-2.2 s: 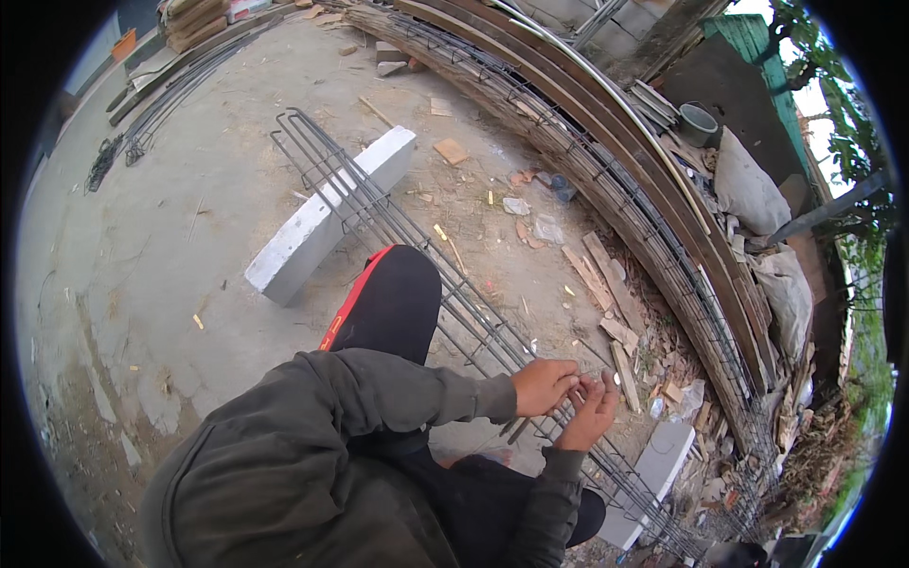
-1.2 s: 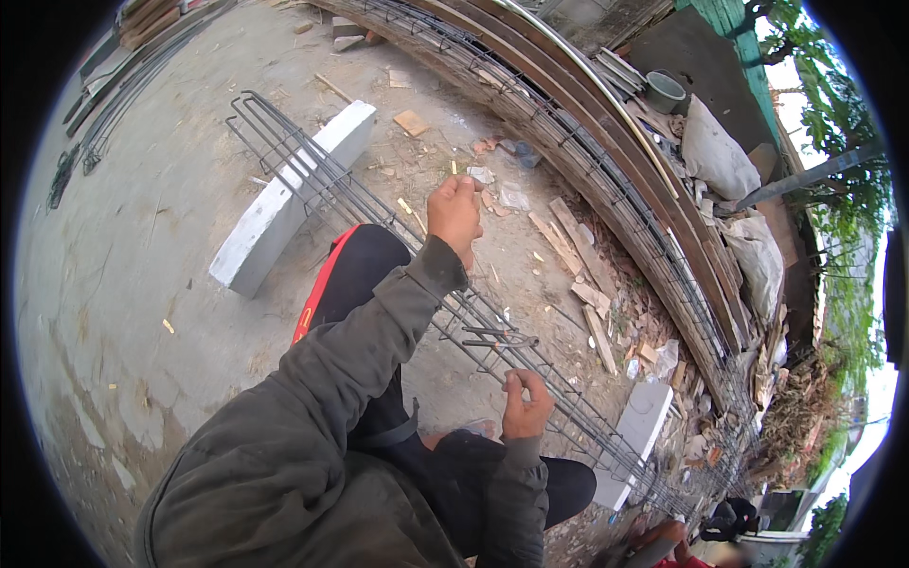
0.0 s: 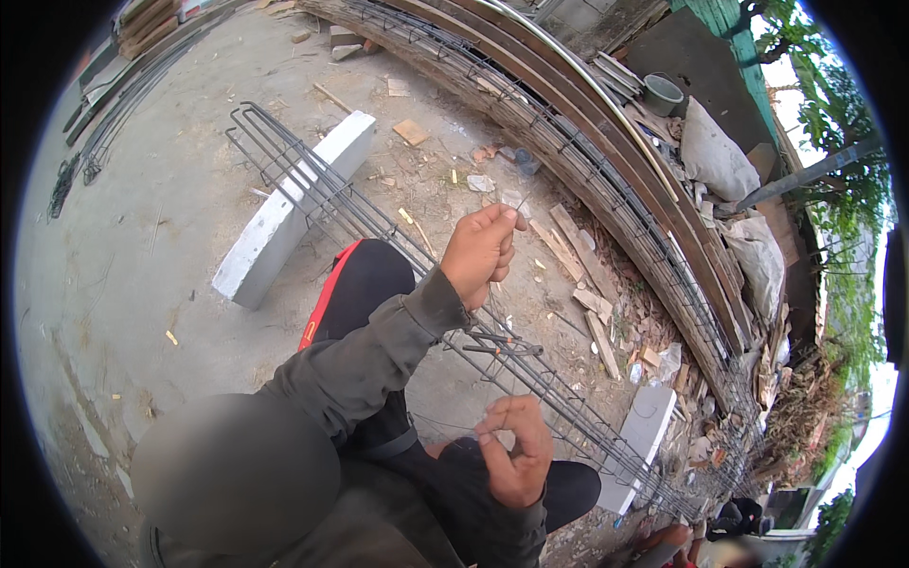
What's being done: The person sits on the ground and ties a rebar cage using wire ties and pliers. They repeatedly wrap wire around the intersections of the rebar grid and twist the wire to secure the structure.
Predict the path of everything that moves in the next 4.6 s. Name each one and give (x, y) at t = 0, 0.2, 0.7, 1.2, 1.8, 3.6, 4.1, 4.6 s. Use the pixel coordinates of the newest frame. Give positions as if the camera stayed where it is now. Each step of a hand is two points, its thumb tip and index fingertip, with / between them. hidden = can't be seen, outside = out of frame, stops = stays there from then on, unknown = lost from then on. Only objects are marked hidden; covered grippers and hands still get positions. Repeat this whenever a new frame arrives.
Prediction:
thin tie wire: (497, 319) (492, 323) (491, 308) (542, 310) (468, 285) (344, 184) hidden hidden
left hand: (510, 213)/(518, 225) (503, 202)/(512, 214) (459, 170)/(470, 177) (474, 180)/(484, 187) (446, 151)/(458, 159) (306, 26)/(329, 32) unknown
right hand: (493, 430)/(487, 427) (486, 470)/(485, 458) (535, 453)/(527, 447) (626, 418)/(619, 412) (501, 422)/(493, 420) (610, 419)/(625, 404) (443, 459)/(444, 465) (426, 437)/(427, 447)

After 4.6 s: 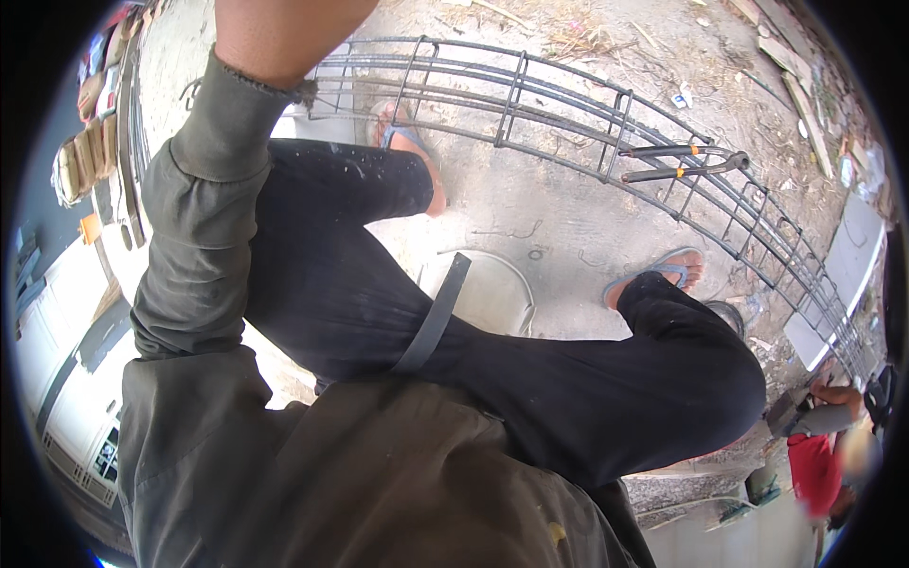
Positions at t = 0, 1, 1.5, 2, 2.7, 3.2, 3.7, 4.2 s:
black pliers with orange bands: (690, 162) (687, 159) (693, 150) (716, 184) (753, 254) stops
thin tie wire: hidden (481, 90) outside (573, 41) (703, 182) (820, 329) (819, 293) (832, 311)
right hand: (611, 271)/(617, 278) (701, 124)/(745, 152) (686, 140)/(727, 149) (735, 130)/(742, 120) (710, 200)/(696, 182) (808, 340)/(812, 315) (801, 314)/(800, 283) (810, 329)/(811, 303)

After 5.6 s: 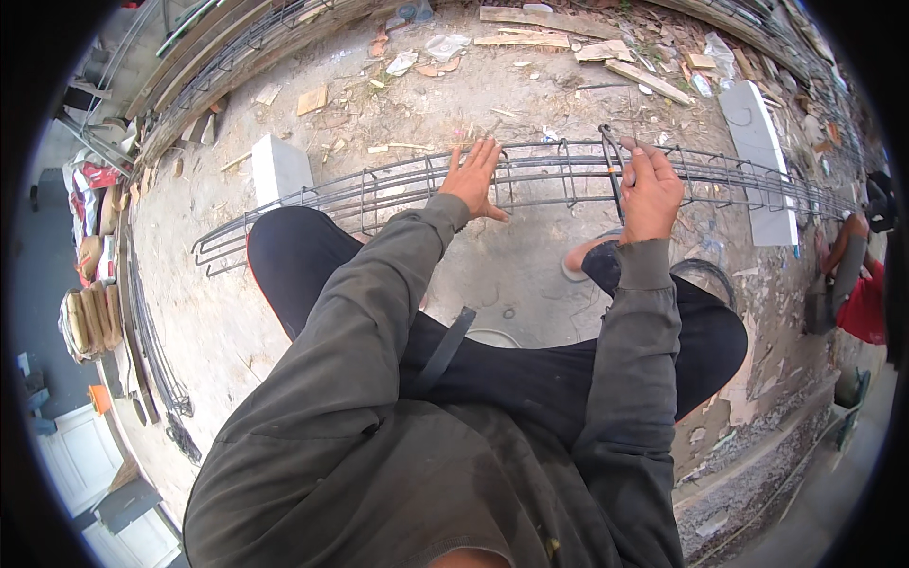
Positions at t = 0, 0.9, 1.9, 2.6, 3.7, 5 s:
thin tie wire: (635, 139) (518, 227) (503, 212) (508, 195) (512, 214) (501, 217)
left hand: (505, 220)/(498, 146) (509, 199)/(491, 204) (506, 201)/(493, 205) (510, 212)/(497, 209) (506, 208)/(496, 205) (503, 207)/(489, 205)
right hand: (635, 150)/(622, 139) (520, 238)/(521, 240) (505, 219)/(506, 218) (512, 196)/(518, 190) (516, 255)/(526, 214) (511, 242)/(514, 238)

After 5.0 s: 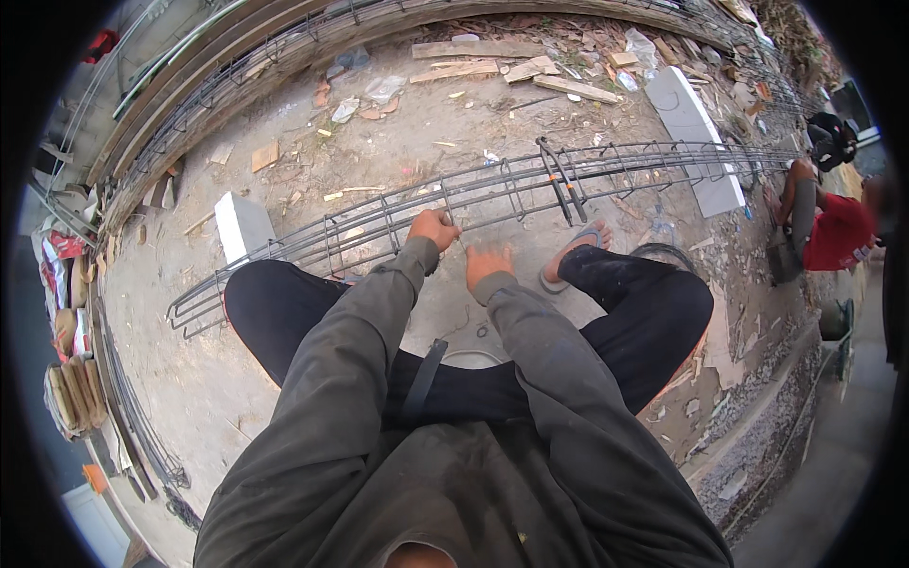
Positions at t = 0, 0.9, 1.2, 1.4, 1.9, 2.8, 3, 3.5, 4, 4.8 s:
black pliers with orange bands: (560, 180) (560, 180) (560, 180) (560, 180) (560, 180) (560, 180) (553, 165) (540, 209) (489, 261) (490, 248)
thin tie wire: (460, 241) (464, 237) (456, 241) (453, 240) (458, 243) (465, 240) (465, 254) (471, 257) (475, 248) (468, 240)
left hand: (460, 231)/(447, 232) (463, 226)/(454, 230) (457, 214)/(455, 223) (452, 214)/(454, 226) (461, 226)/(455, 232) (463, 229)/(456, 237) (465, 219)/(461, 232) stops
right hand: (473, 263)/(475, 259) (450, 292)/(458, 269) (444, 267)/(448, 265) (458, 240)/(457, 243) (457, 244)/(459, 245) (478, 232)/(484, 238) (558, 176)/(572, 175) (536, 214)/(542, 230) (497, 281)/(514, 282) (506, 260)/(520, 249)

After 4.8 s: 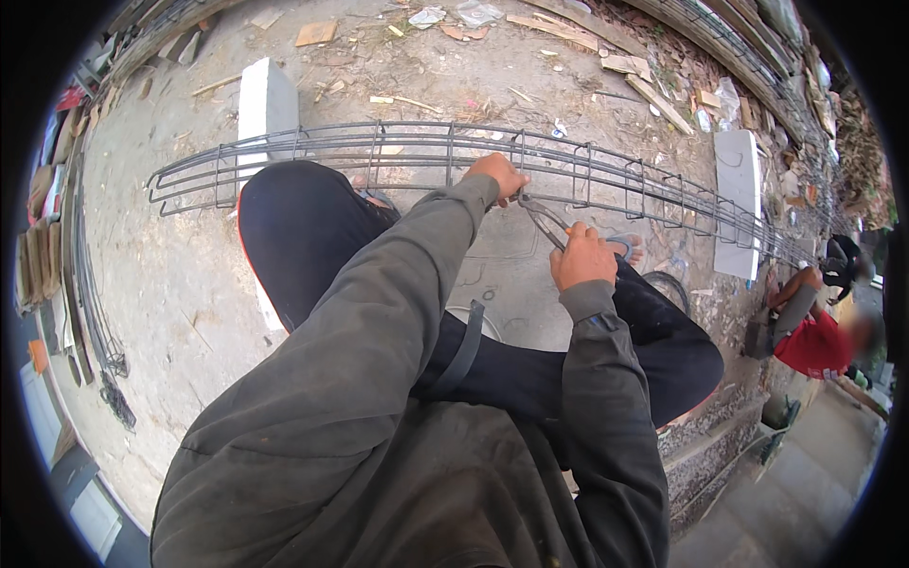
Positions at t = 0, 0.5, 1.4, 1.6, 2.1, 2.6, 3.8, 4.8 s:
black pliers with orange bands: (555, 230) (541, 229) (554, 230) (549, 232) (548, 230) (552, 227) (541, 248) (543, 244)
right hand: (555, 244)/(572, 238) (554, 250)/(563, 235) (555, 255)/(574, 241) (557, 264)/(573, 250) (559, 249)/(573, 235) (562, 250)/(576, 246) (525, 264)/(540, 269) (542, 270)/(560, 262)

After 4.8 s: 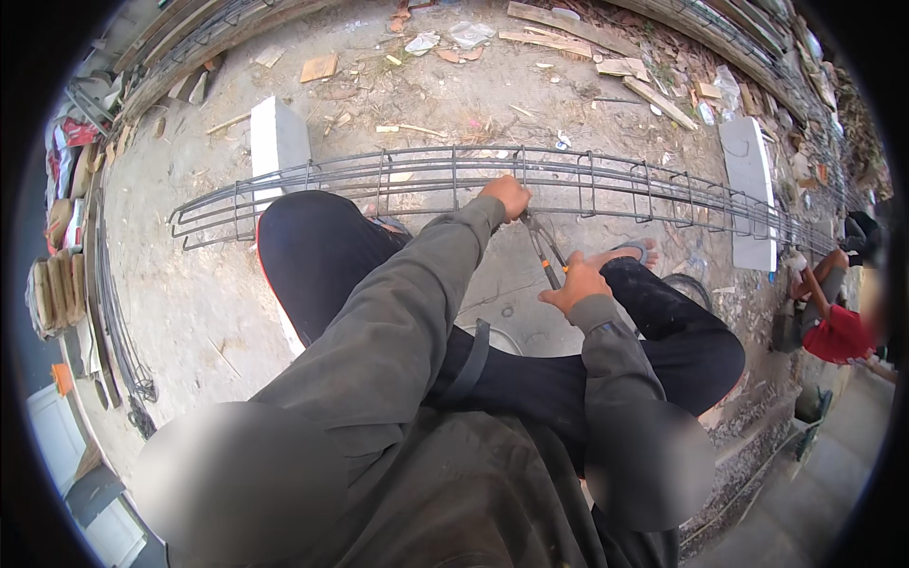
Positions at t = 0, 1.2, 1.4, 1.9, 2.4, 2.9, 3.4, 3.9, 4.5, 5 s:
black pliers with orange bands: (548, 256) (577, 202) (561, 206) (607, 184) stops
thin tie wire: (521, 217) (548, 151) (524, 129) (499, 67) (589, 183) (615, 171) (509, 143) (623, 80) (807, 102) (824, 121)
left hand: (530, 191)/(516, 212) (553, 162)/(554, 175) (529, 147)/(533, 160) (510, 75)/(507, 84) (593, 181)/(590, 211) (607, 192)/(602, 194) (481, 67)/(507, 96) (543, 30)/(585, 55) (512, 142)/(504, 140) (514, 143)/(507, 142)
right hand: (554, 281)/(571, 272) (581, 216)/(557, 224) (572, 217)/(548, 226) (602, 197)/(623, 184) (630, 158)/(599, 145) (641, 165)/(609, 158) (535, 216)/(527, 202) (624, 105)/(600, 101) (806, 107)/(791, 89) (810, 123)/(799, 99)

